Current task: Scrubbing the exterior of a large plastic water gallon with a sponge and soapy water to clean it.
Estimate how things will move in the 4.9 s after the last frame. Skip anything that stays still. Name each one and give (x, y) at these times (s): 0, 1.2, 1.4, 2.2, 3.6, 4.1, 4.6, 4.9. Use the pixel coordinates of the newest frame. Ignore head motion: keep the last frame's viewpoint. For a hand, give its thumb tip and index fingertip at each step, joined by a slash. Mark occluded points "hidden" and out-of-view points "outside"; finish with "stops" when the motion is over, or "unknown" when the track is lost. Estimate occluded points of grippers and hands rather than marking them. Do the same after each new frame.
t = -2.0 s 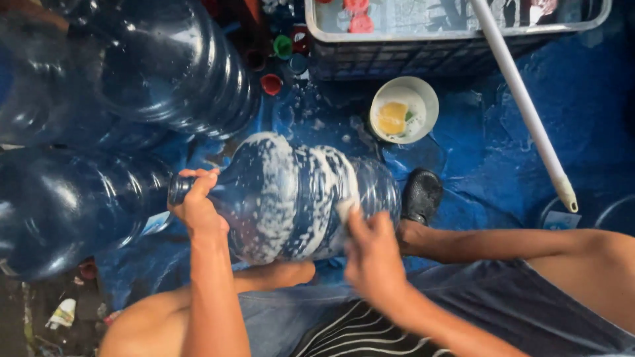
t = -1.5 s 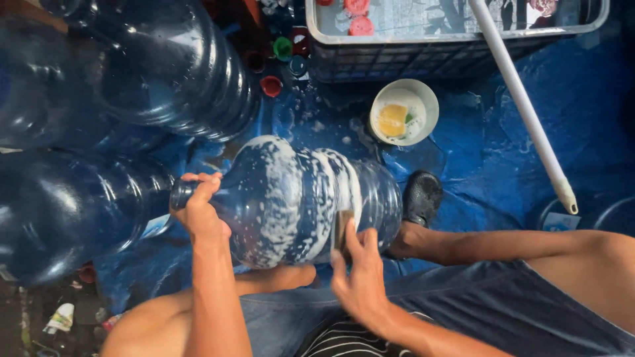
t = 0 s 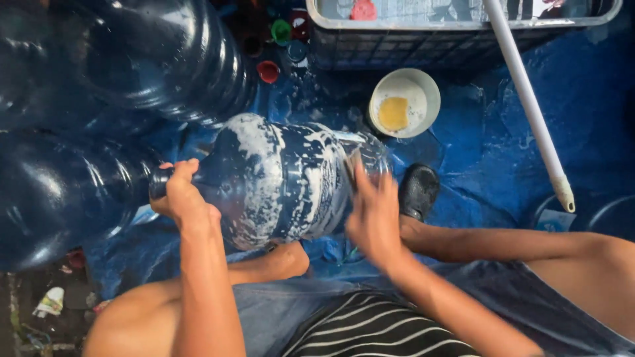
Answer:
soapy blue water gallon: (281, 182) (283, 191) (287, 187) (290, 193) (284, 190) (276, 194) (287, 204) (283, 198)
small dark scouring sponge: (352, 167) (342, 151) (341, 166) (343, 159) (358, 164) (345, 162) (339, 156) (354, 194)
left hand: (191, 159)/(167, 165) (218, 168)/(190, 166) (219, 165)/(192, 161) (231, 170)/(204, 165) (224, 191)/(192, 172) (206, 168)/(178, 165) (224, 177)/(196, 169) (218, 173)/(191, 165)
right hand: (358, 203)/(353, 162) (345, 192)/(344, 148) (343, 201)/(344, 157) (346, 190)/(347, 157) (368, 193)/(355, 163) (360, 192)/(348, 157) (361, 182)/(340, 150) (371, 242)/(353, 197)

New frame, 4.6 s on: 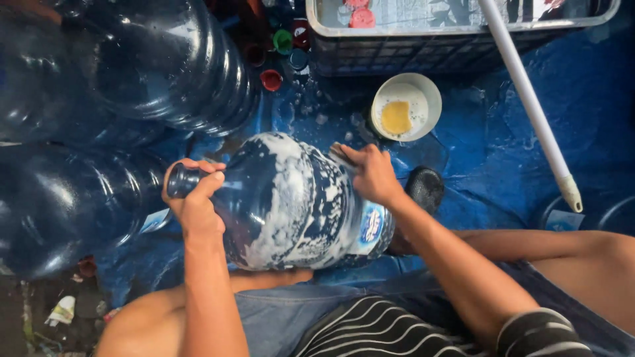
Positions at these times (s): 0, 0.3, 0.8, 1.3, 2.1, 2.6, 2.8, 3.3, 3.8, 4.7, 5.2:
soapy blue water gallon: (288, 203) (285, 197) (283, 180) (272, 178) (269, 177) (269, 178) (266, 172) (268, 167) (272, 171) stops
small dark scouring sponge: (341, 155) (356, 193) (422, 94) (399, 108) (343, 126) (364, 160) (368, 154) (360, 167) (372, 157) (365, 146) (364, 138)
left hand: (225, 176)/(197, 169) (219, 172)/(192, 165) (218, 195)/(180, 182) (188, 169)/(163, 173) (197, 172)/(165, 173) (193, 175)/(163, 175) (180, 176)/(162, 170) (172, 176)/(155, 171) (184, 176)/(167, 170) (202, 171)/(172, 166) (182, 177)/(163, 167)
right hand: (363, 181)/(342, 148) (373, 241)/(354, 196) (421, 102)/(421, 102) (408, 116)/(406, 112) (351, 159)/(343, 125) (366, 188)/(362, 160) (378, 189)/(372, 157) (363, 196)/(365, 165) (369, 184)/(377, 153) (364, 173)/(368, 141) (371, 159)/(368, 137)

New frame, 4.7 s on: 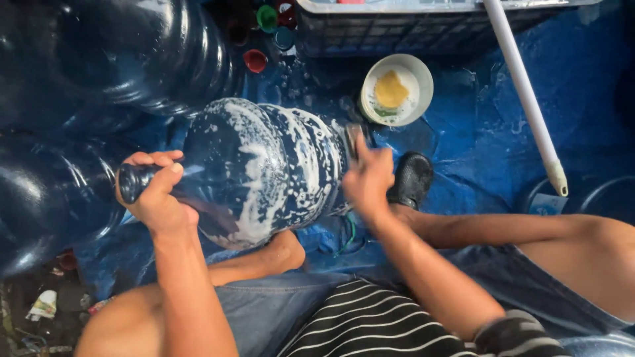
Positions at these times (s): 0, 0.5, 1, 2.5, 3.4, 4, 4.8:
small dark scouring sponge: (353, 140) (352, 132) (351, 150) (364, 176) (347, 186) (328, 134) (383, 83)
left hand: (182, 168)/(149, 163) (161, 175)/(139, 164) (159, 173)/(136, 159) (158, 174)/(138, 162) (172, 168)/(144, 170) (152, 159)/(128, 169) (156, 146)/(138, 176)
right hand: (353, 167)/(356, 135) (359, 153)/(357, 130) (358, 177)/(358, 146) (359, 200)/(370, 166) (335, 209)/(349, 181) (338, 153)/(329, 130) (389, 97)/(394, 90)

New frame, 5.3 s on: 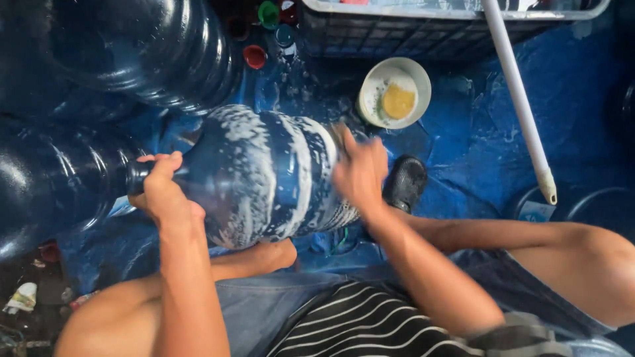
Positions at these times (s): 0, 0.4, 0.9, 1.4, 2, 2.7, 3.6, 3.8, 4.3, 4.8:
small dark scouring sponge: (339, 136) (353, 169) (346, 176) (357, 156) (354, 155) (371, 171) (378, 163) (346, 122) (355, 147) (354, 143)
left hand: (174, 150)/(147, 155) (176, 151)/(149, 154) (163, 147)/(136, 160) (165, 147)/(139, 158) (169, 151)/(146, 158) (173, 153)/(152, 160) (180, 151)/(158, 156) (180, 150)/(153, 150) (174, 157)/(147, 157) (191, 171)/(156, 158)
right hand: (340, 158)/(342, 127) (340, 194)/(352, 167) (343, 200)/(347, 173) (361, 183)/(358, 156) (356, 186)/(353, 160) (361, 190)/(371, 162) (369, 180)/(380, 157) (360, 122)/(364, 129) (356, 169)/(359, 145) (351, 167)/(356, 143)

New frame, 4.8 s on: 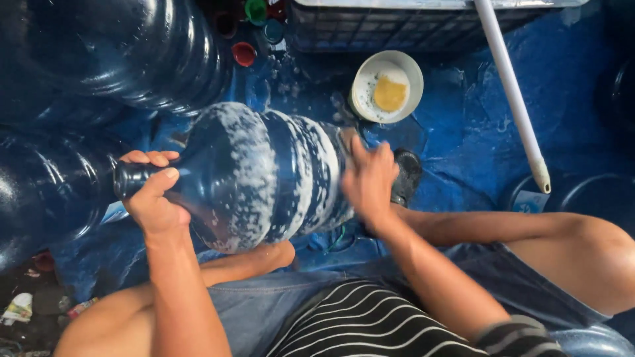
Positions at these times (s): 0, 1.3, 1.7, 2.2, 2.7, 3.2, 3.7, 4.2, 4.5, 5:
soapy blue water gallon: (256, 176) (258, 176) (259, 173) (254, 167) (259, 162) (265, 164) (259, 156) (264, 161) stops
small dark scouring sponge: (348, 141) (340, 129) (344, 128) (358, 131) (366, 166) (352, 178) (363, 143) (369, 145) (348, 166) (346, 152)
left hand: (181, 175)/(143, 163) (167, 173)/(141, 153) (171, 168)/(148, 149) (162, 162)/(140, 148) (154, 162)/(134, 153) (159, 164)/(139, 157) (154, 163)/(137, 152) (154, 156)/(146, 161) (155, 159)/(146, 164) (165, 157)/(139, 161)
right hand: (345, 165)/(350, 141) (356, 153)/(346, 127) (359, 149)/(352, 129) (365, 158)/(365, 132) (359, 194)/(369, 163) (348, 204)/(353, 174) (365, 173)/(365, 138) (359, 170)/(370, 144) (356, 169)/(343, 190) (338, 175)/(344, 147)

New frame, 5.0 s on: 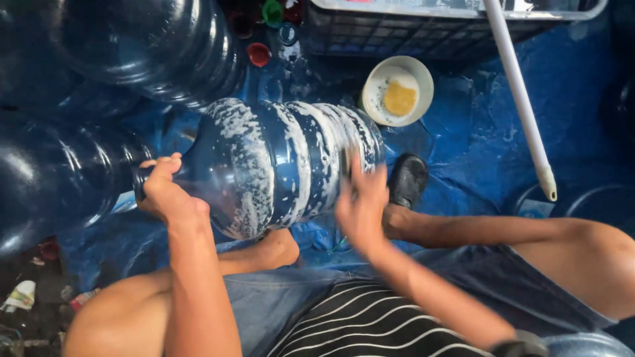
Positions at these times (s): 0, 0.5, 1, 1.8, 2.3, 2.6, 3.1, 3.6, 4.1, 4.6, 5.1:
soapy blue water gallon: (273, 168) (267, 176) (271, 190) (264, 186) (267, 185) (265, 183) stops
small dark scouring sponge: (350, 159) (339, 127) (333, 140) (348, 147) (345, 152) (348, 152) (362, 155) (368, 167) (357, 136) (346, 133) (357, 137)
left hand: (177, 163)/(151, 165) (202, 178)/(164, 154) (186, 167)/(158, 166) (172, 161)/(145, 162) (178, 160)/(152, 159) (177, 155)/(152, 157) (171, 154)/(153, 160) (165, 163)/(142, 169) (173, 163)/(159, 163) (173, 162)/(161, 162) (163, 169)/(136, 174)
right hand: (342, 181)/(348, 155) (347, 148)/(343, 127) (339, 141)/(334, 145) (355, 178)/(352, 148) (351, 186)/(352, 149) (347, 197)/(354, 152) (362, 177)/(365, 156) (367, 191)/(374, 164) (364, 155)/(361, 150) (351, 136)/(353, 143) (359, 155)/(359, 140)

